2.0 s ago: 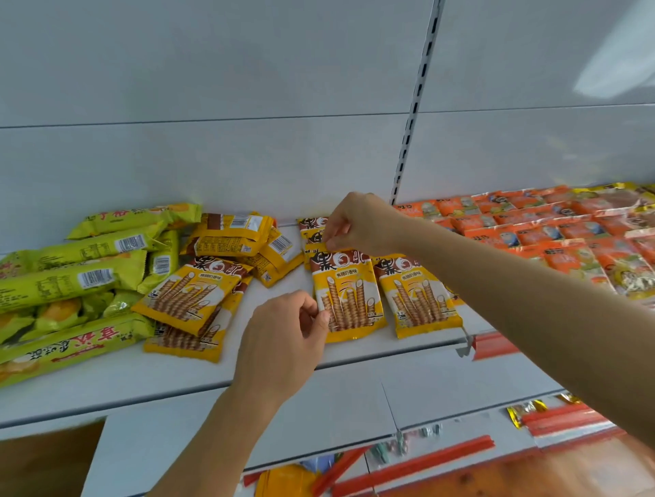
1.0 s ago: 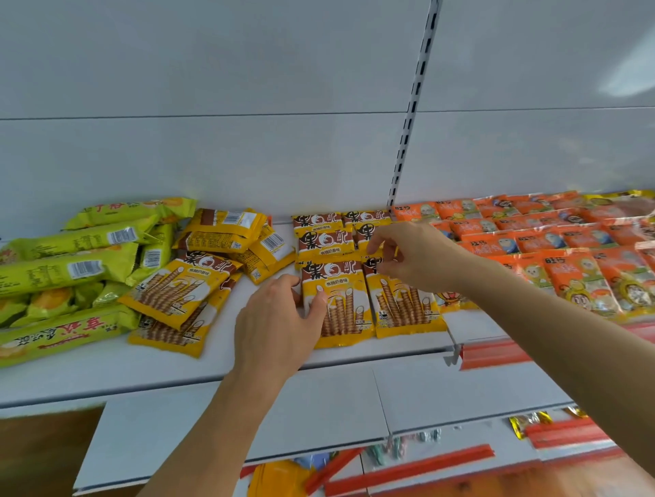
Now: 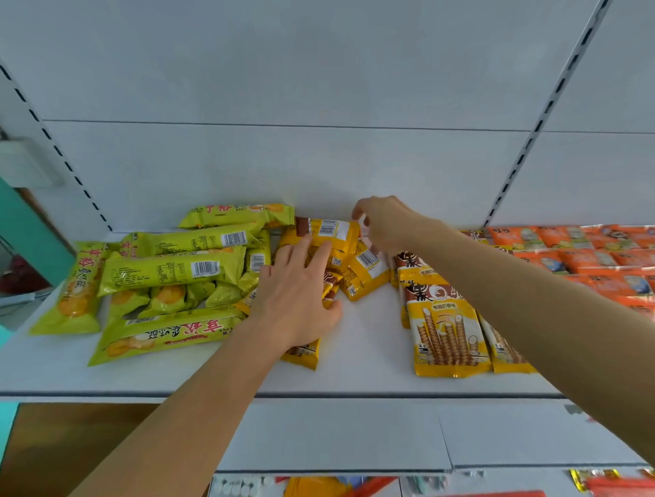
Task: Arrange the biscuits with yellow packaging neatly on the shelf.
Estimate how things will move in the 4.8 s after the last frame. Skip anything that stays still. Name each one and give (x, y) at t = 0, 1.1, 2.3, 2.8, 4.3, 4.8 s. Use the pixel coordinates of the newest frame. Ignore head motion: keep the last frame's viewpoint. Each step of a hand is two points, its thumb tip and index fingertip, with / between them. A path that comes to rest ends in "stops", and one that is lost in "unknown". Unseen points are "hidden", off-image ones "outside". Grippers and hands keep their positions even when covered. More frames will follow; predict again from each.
small orange snack packet: hidden (374, 166) outside outside (575, 360) (575, 360)
yellow wafer-roll biscuit packet: (325, 233) (325, 233) (325, 233) (325, 233) (317, 251) (344, 223)
yellow wafer-roll biscuit packet: (249, 302) (249, 302) (249, 302) (249, 302) (311, 289) (319, 243)
yellow wafer-roll biscuit packet: (302, 351) (302, 351) (302, 351) (302, 351) (314, 330) (306, 273)
left hand: (341, 292)/(329, 234) (354, 287)/(355, 248) (610, 330)/(583, 316) (612, 354)/(577, 347) (311, 350)/(321, 297) (277, 262)/(308, 221)
right hand: (373, 233)/(354, 223) (416, 156)/(414, 155) (625, 279)/(630, 276) (610, 299)/(601, 293) (348, 274)/(321, 246) (373, 214)/(361, 212)

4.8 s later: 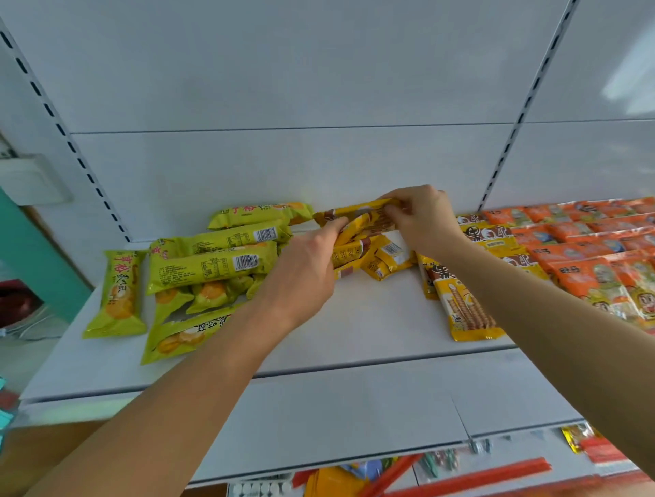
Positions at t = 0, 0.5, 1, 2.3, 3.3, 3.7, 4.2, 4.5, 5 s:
yellow wafer-roll biscuit packet: (363, 213) (354, 206) (361, 209) (345, 244) (383, 219) (381, 237) (381, 250) stops
yellow wafer-roll biscuit packet: (348, 231) (267, 164) (261, 212) (243, 208) (243, 208) (243, 208) (243, 208) (245, 209) (319, 197)
yellow wafer-roll biscuit packet: (348, 254) (264, 193) (257, 228) (242, 224) stops
yellow wafer-roll biscuit packet: (348, 268) (256, 207) hidden (226, 244) stops
left hand: (319, 247)/(342, 209) (213, 196)/(241, 153) (263, 239)/(254, 198) (207, 169)/(199, 173) (363, 235)/(350, 197) (364, 247)/(359, 235) (341, 216)/(342, 210) (248, 219)/(247, 206) (289, 201)/(307, 213)
right hand: (392, 202)/(380, 202) (387, 192)/(378, 196) (391, 180)/(386, 190) (365, 246)/(354, 242) (401, 186)/(401, 194) (391, 208)/(393, 210) (349, 187)/(334, 173) (295, 219)/(262, 206) (356, 201)/(340, 199)

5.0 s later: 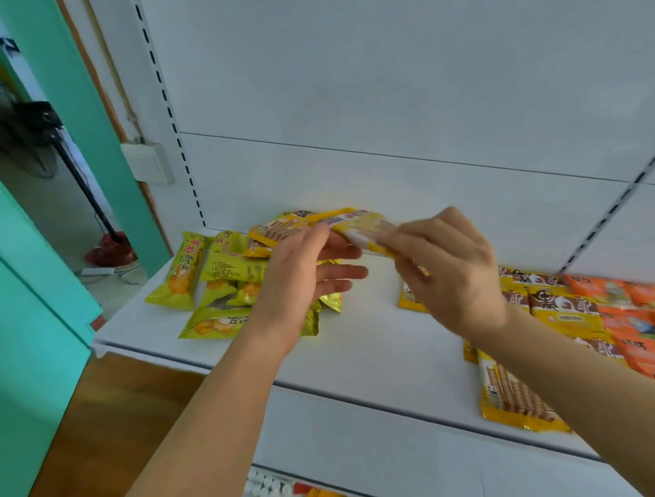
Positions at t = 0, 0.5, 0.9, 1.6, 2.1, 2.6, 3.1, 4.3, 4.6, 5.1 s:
yellow wafer-roll biscuit packet: (360, 230) (422, 286) (435, 291) (436, 311) (434, 297) stops
yellow wafer-roll biscuit packet: (281, 230) (281, 230) (281, 230) (281, 230) (281, 230) (284, 239) (277, 235) (431, 355) (443, 355) (447, 356)
left hand: (332, 227)/(348, 241) (392, 281)/(386, 269) (402, 310)/(398, 298) (412, 317)/(404, 316) (321, 279)/(334, 275) (258, 264)/(249, 259) (257, 262)/(258, 253) (413, 346)/(401, 343) (426, 348)/(407, 343) (304, 277)/(311, 270)
right hand: (400, 240)/(384, 234) (455, 231)/(446, 229) (457, 239)/(455, 255) (446, 266)/(450, 268) (367, 245)/(321, 212) (318, 257)/(309, 250) (319, 260)/(298, 232) (436, 297)/(437, 291) (440, 299)/(444, 293) (339, 247)/(330, 212)

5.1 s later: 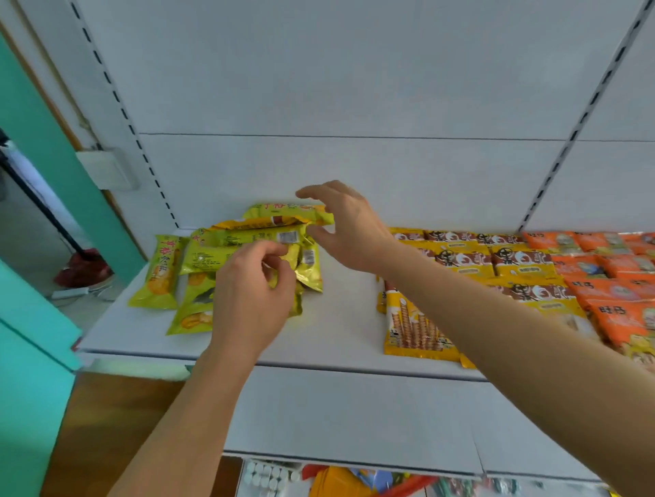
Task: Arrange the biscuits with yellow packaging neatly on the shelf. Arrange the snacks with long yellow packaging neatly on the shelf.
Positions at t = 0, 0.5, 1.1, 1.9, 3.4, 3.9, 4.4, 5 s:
yellow wafer-roll biscuit packet: (256, 222) (271, 220) (441, 268) (510, 319) (502, 321) (497, 326) stops
left hand: (283, 260)/(288, 253) (268, 231)/(282, 223) (416, 245)/(427, 231) (472, 293)/(453, 256) (442, 314)/(439, 297) (454, 326)/(456, 308) (359, 294)/(357, 263) (230, 244)/(246, 234)
right hand: (313, 229)/(301, 197) (290, 250)/(285, 238) (454, 243)/(451, 197) (512, 270)/(513, 268) (509, 269)/(509, 270) (503, 272)/(508, 255) (430, 267)/(423, 238) (324, 229)/(311, 209)

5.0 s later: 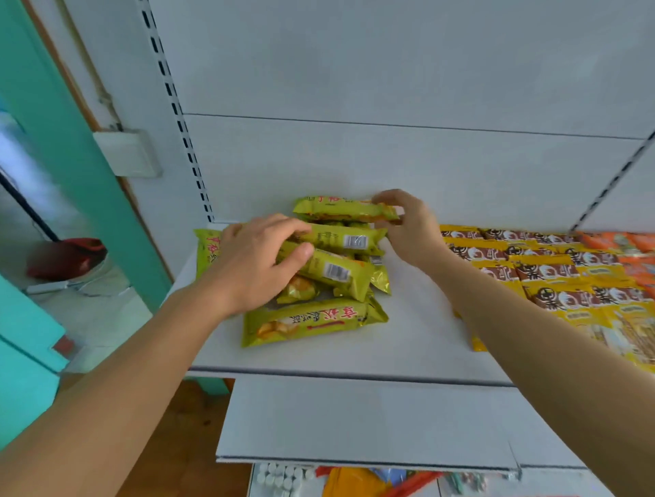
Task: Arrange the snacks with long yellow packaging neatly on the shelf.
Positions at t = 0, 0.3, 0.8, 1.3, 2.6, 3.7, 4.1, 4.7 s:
long yellow-green snack pack: (346, 209) (358, 185) (373, 193) (404, 180) (402, 217) (394, 218) (385, 224) (384, 232)
long yellow-green snack pack: (322, 266) (322, 266) (322, 266) (322, 266) (255, 256) (289, 266) (296, 255) (296, 255)
long yellow-green snack pack: (343, 239) (343, 239) (343, 239) (343, 239) (285, 226) (310, 212) (271, 234) (249, 224)
left hand: (310, 243)/(313, 232) (296, 181)/(299, 173) (319, 186)/(319, 177) (338, 167)/(328, 171) (375, 278)/(373, 263) (325, 227)/(286, 196) (286, 219)/(235, 198) (270, 224)/(248, 222)
right hand: (383, 226)/(371, 204) (409, 184)/(411, 173) (441, 201)/(460, 183) (478, 186)/(485, 183) (425, 221)/(425, 199) (421, 224)/(420, 208) (410, 230)/(407, 212) (386, 230)/(385, 202)

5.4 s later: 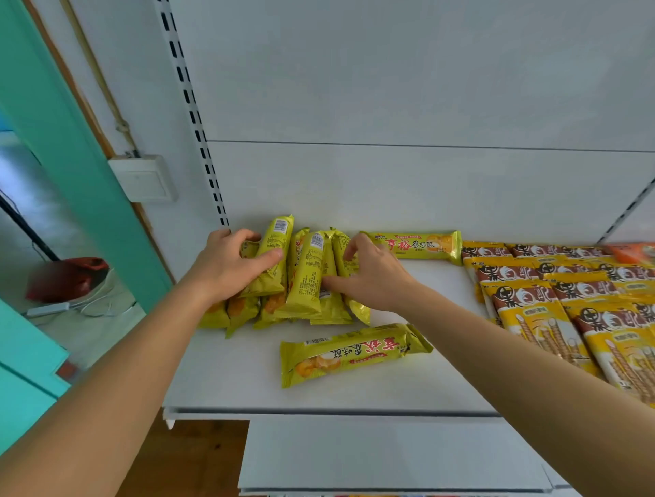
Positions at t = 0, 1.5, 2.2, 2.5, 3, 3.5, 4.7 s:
long yellow-green snack pack: (213, 313) (383, 203) (461, 245) (455, 238) (444, 245) stops
long yellow-green snack pack: (353, 353) (353, 353) (353, 353) (353, 353) (353, 353) (360, 350) (473, 248)
left hand: (286, 248)/(263, 242) (307, 183)/(315, 195) (361, 223)/(362, 225) (367, 235)/(367, 238) (373, 233)/(369, 226) (340, 394)/(341, 350) (454, 242)/(437, 224)
right hand: (324, 279)/(347, 256) (442, 199)/(454, 204) (468, 235)/(459, 235) (462, 244)/(453, 245) (465, 243)/(456, 233) (407, 347)/(391, 321) (483, 236)/(504, 195)

